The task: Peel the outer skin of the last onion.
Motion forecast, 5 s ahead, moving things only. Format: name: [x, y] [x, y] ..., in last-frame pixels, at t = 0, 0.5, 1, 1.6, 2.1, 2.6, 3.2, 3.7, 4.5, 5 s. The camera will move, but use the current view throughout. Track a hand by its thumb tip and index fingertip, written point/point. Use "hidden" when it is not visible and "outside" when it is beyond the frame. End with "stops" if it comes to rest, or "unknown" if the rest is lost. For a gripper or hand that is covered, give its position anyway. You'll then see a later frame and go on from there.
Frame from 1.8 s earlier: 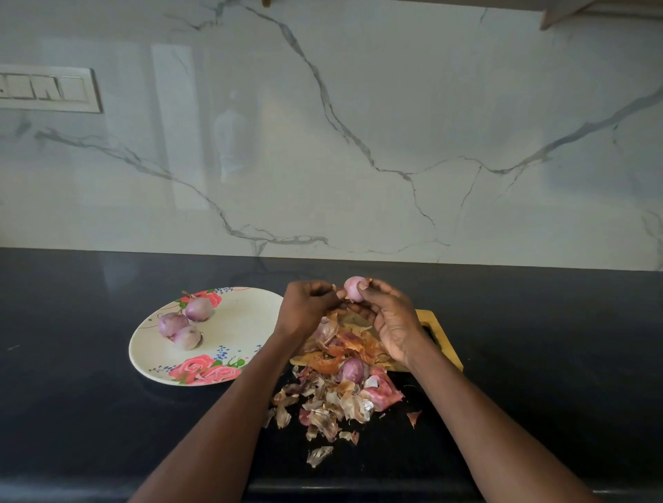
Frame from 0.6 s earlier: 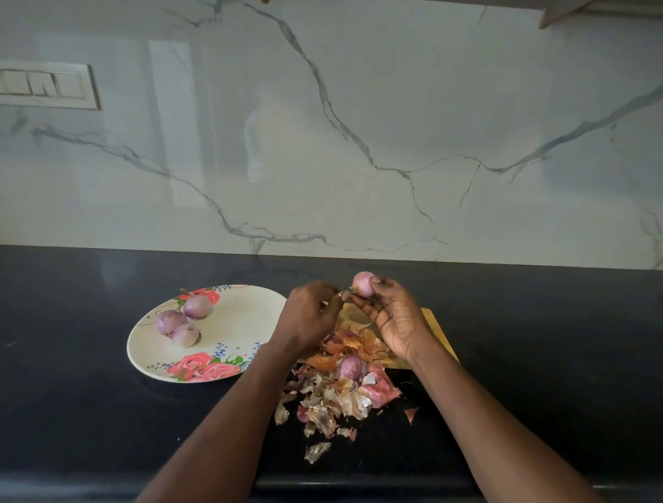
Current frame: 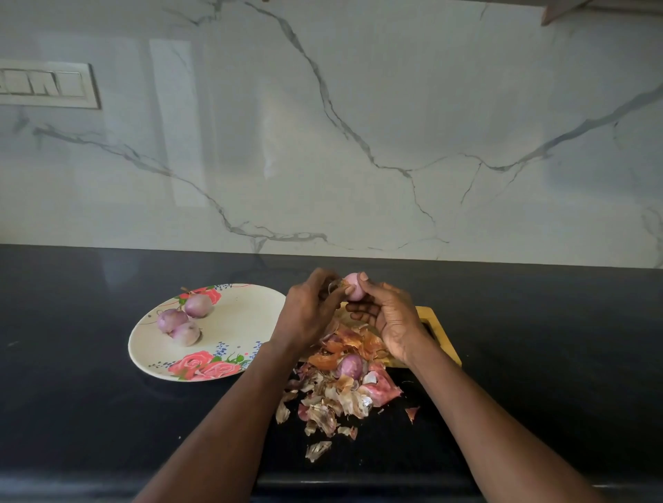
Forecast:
left hand: [348, 287]/[338, 278] [338, 282]/[332, 286] [333, 273]/[331, 284] [331, 281]/[331, 305] [347, 285]/[351, 275] [355, 301]/[346, 282] [341, 285]/[347, 281] [339, 288]/[341, 290] [331, 288]/[336, 292] [339, 282]/[341, 283]
right hand: [358, 277]/[355, 290] [344, 286]/[360, 299] [345, 292]/[356, 285] [344, 300]/[353, 276] [352, 288]/[350, 275] [361, 282]/[358, 279] [361, 280]/[351, 278] [345, 298]/[346, 280] [348, 290]/[343, 280] [351, 290]/[346, 280]

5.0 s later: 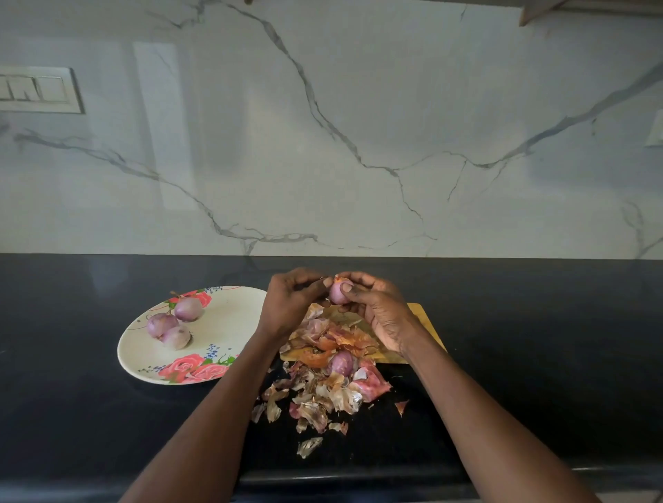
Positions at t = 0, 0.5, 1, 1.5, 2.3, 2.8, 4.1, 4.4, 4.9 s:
small red onion: [340, 291] [341, 295] [342, 296] [341, 298] [341, 298] [344, 295] [341, 290] [343, 286] [352, 283]
left hand: [328, 281]/[331, 282] [332, 288]/[334, 286] [327, 288]/[335, 287] [328, 291]/[332, 294] [328, 295]/[330, 297] [329, 290]/[335, 288] [322, 287]/[330, 290] [306, 278]/[317, 283] [328, 295]/[326, 297]
right hand: [340, 289]/[335, 279] [340, 291]/[336, 283] [343, 290]/[336, 285] [341, 293]/[335, 289] [338, 295]/[333, 288] [344, 290]/[338, 286] [345, 288]/[338, 278] [353, 284]/[342, 272] [361, 278]/[350, 272]

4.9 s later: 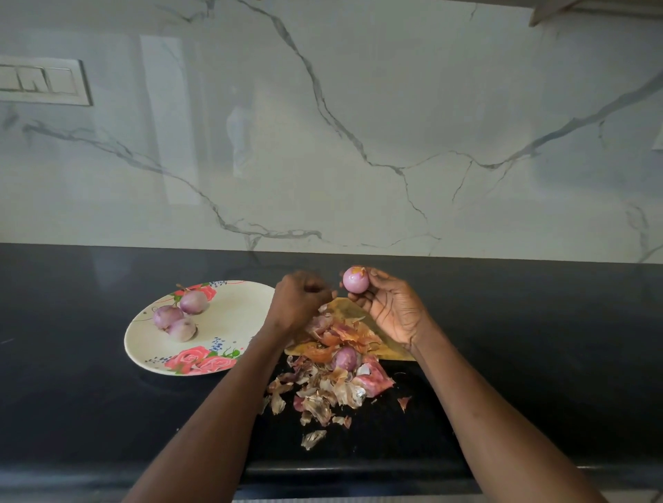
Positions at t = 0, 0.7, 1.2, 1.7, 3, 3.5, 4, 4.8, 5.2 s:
small red onion: [356, 280] [342, 296] [347, 297] [340, 292] [342, 290] [337, 287] [343, 287] [331, 276] [330, 279]
left hand: [333, 291]/[330, 294] [349, 309]/[342, 279] [356, 310]/[354, 287] [346, 307]/[342, 275] [342, 308]/[344, 282] [345, 294]/[342, 278] [346, 292]/[346, 281] [329, 276]/[332, 269] [329, 278]/[332, 273]
right hand: [366, 275]/[355, 270] [351, 297]/[345, 300] [353, 295]/[348, 296] [347, 288]/[346, 285] [352, 281]/[350, 288] [347, 280]/[344, 284] [356, 281]/[356, 289] [363, 285]/[360, 285] [345, 287]/[349, 272]

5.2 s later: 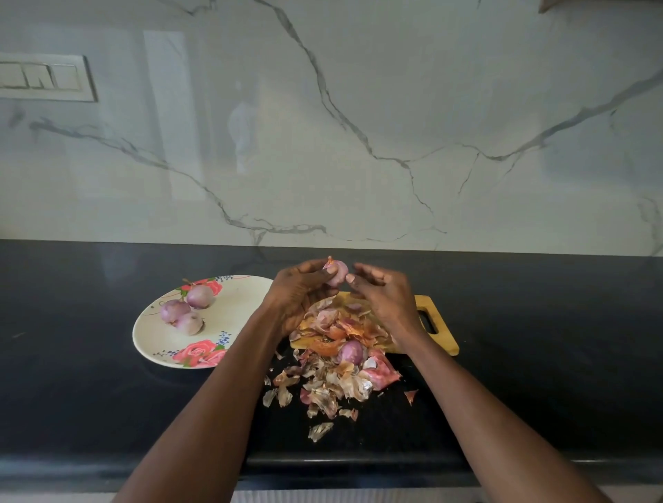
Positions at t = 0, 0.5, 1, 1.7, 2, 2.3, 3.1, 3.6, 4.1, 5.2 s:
small red onion: [336, 273] [344, 281] [345, 281] [345, 285] [348, 285] [346, 282] [328, 281] [332, 282] [338, 283] [340, 279]
left hand: [335, 271]/[338, 267] [346, 282]/[350, 279] [340, 277]/[342, 278] [347, 279]/[347, 284] [348, 280]/[350, 289] [341, 276]/[343, 279] [331, 278]/[328, 275] [337, 280]/[329, 277] [342, 281]/[338, 276] [338, 270]/[343, 275]
right hand: [351, 280]/[354, 265] [340, 286]/[342, 283] [351, 282]/[344, 276] [352, 280]/[345, 292] [352, 276]/[352, 291] [360, 276]/[356, 287] [350, 305]/[355, 313] [333, 283]/[336, 289] [331, 286]/[334, 293] [358, 280]/[347, 280]

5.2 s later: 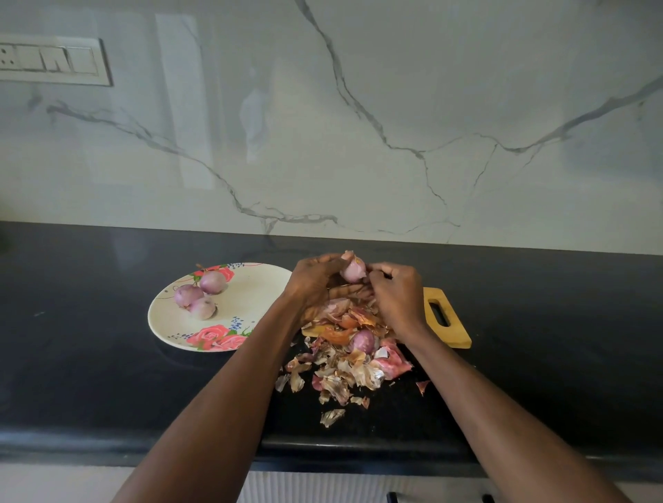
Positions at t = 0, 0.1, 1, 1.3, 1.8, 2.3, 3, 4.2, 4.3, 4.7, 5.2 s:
left hand: [351, 259]/[356, 265] [347, 259]/[354, 261] [361, 269]/[364, 265] [361, 269]/[365, 268] [350, 261]/[358, 262] [342, 258]/[346, 258] [357, 272]/[362, 265] [353, 270]/[357, 264] [355, 270]/[361, 263] [360, 275]/[365, 262] [354, 261]/[359, 261]
right hand: [371, 270]/[360, 270] [371, 264]/[362, 276] [359, 272]/[355, 275] [363, 270]/[361, 277] [373, 271]/[369, 266] [375, 280]/[370, 288] [357, 266]/[359, 278] [367, 266]/[362, 270] [368, 267]/[363, 272] [361, 272]/[362, 276] [368, 263]/[363, 276]

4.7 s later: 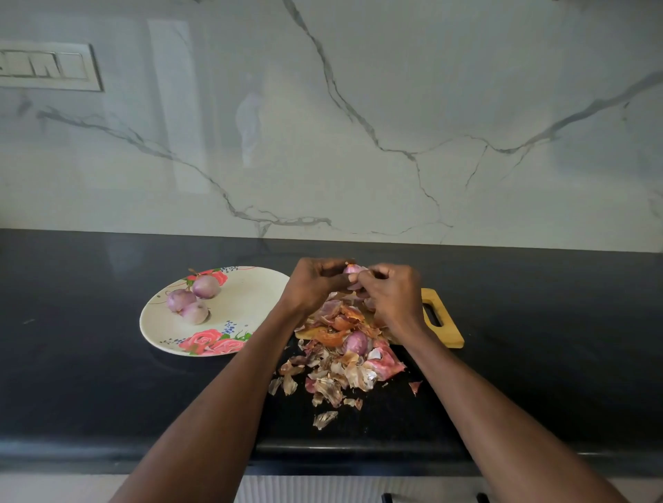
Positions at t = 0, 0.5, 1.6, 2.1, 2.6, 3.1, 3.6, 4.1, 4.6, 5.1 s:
small red onion: [354, 276] [347, 270] [344, 266] [353, 274] [344, 270] [338, 265] [346, 269] [341, 263] [353, 265] [347, 265]
left hand: [353, 277]/[358, 264] [346, 263]/[351, 262] [345, 274]/[347, 259] [354, 285]/[359, 265] [340, 266]/[343, 262] [338, 266]/[337, 254] [344, 267]/[347, 260] [337, 266]/[338, 255] [352, 265]/[354, 258] [343, 277]/[349, 255]
right hand: [354, 274]/[354, 278] [361, 265]/[355, 278] [353, 267]/[351, 263] [361, 272]/[357, 275] [361, 266]/[357, 263] [362, 271]/[363, 255] [359, 272]/[355, 269] [347, 272]/[346, 263] [352, 268]/[361, 271] [358, 263]/[359, 265]

